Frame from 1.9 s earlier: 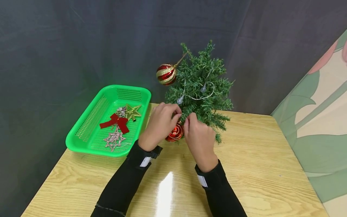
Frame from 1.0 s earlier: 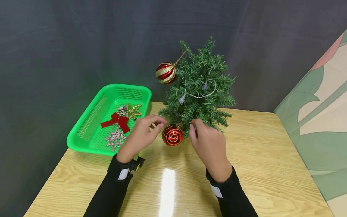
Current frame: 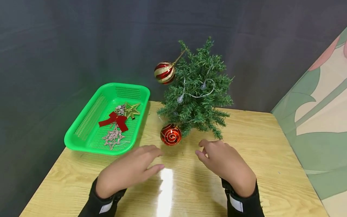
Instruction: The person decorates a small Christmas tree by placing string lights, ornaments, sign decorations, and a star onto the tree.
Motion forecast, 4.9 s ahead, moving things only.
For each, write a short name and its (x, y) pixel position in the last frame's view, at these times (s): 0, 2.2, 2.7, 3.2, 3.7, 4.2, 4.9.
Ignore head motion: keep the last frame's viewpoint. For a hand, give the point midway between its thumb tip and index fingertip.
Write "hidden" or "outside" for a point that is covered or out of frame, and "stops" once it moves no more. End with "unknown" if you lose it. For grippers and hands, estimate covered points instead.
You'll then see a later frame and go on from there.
pink glitter star ornament: (113, 138) hidden (129, 141) (179, 151) (191, 145) (194, 139) (202, 132)
right hand: (201, 152) (185, 159) (177, 149) (177, 137) (191, 126) (196, 122) (209, 108)

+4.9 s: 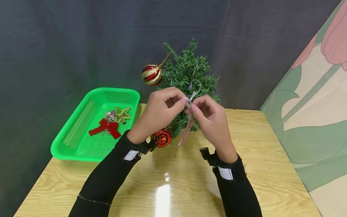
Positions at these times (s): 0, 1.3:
pink glitter star ornament: (186, 131) (182, 110)
left hand: (190, 104) (177, 84)
right hand: (195, 108) (197, 81)

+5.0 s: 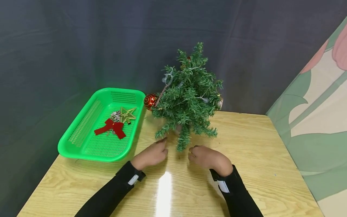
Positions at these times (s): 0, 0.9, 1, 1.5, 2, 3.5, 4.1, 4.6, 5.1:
red velvet bow: (113, 127) (113, 127) (113, 127) (116, 128) (115, 129) (176, 105) (174, 111) (177, 105) (177, 104)
left hand: (174, 144) (116, 121) (115, 119) (116, 124) (115, 125) (175, 102) (175, 109) (176, 101) (170, 99)
right hand: (192, 157) (144, 139) (139, 138) (128, 138) (125, 139) (192, 112) (189, 110) (189, 111) (191, 114)

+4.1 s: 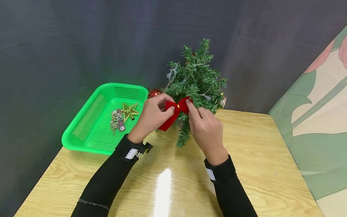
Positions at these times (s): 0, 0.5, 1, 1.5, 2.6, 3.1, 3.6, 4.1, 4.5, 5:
red velvet bow: (178, 107) (180, 101) stops
Merry Christmas sign: (117, 121) (117, 121) (117, 121) (117, 121) (117, 121) (126, 118) (121, 114) hidden (186, 136) (190, 140)
left hand: (178, 105) (179, 98) (174, 95) (174, 98) (123, 113) (125, 124) (114, 118) (133, 119) (169, 139) (179, 135)
right hand: (192, 107) (192, 108) (194, 111) (193, 108) (170, 137) (161, 138) (169, 136) (175, 129) (173, 132) (186, 139)

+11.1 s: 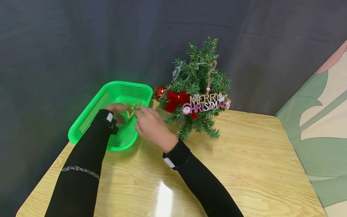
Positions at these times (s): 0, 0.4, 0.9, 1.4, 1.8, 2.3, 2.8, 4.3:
gold star tree topper: (133, 109) (131, 107) (134, 107) (131, 106) (125, 89) (133, 75) (166, 37) hidden
left hand: (133, 110) (137, 116) (137, 116) (131, 109) (127, 100) (138, 90) (168, 58) unknown
right hand: (140, 116) (137, 123) (140, 123) (133, 119) (135, 138) (215, 105) (227, 59) unknown

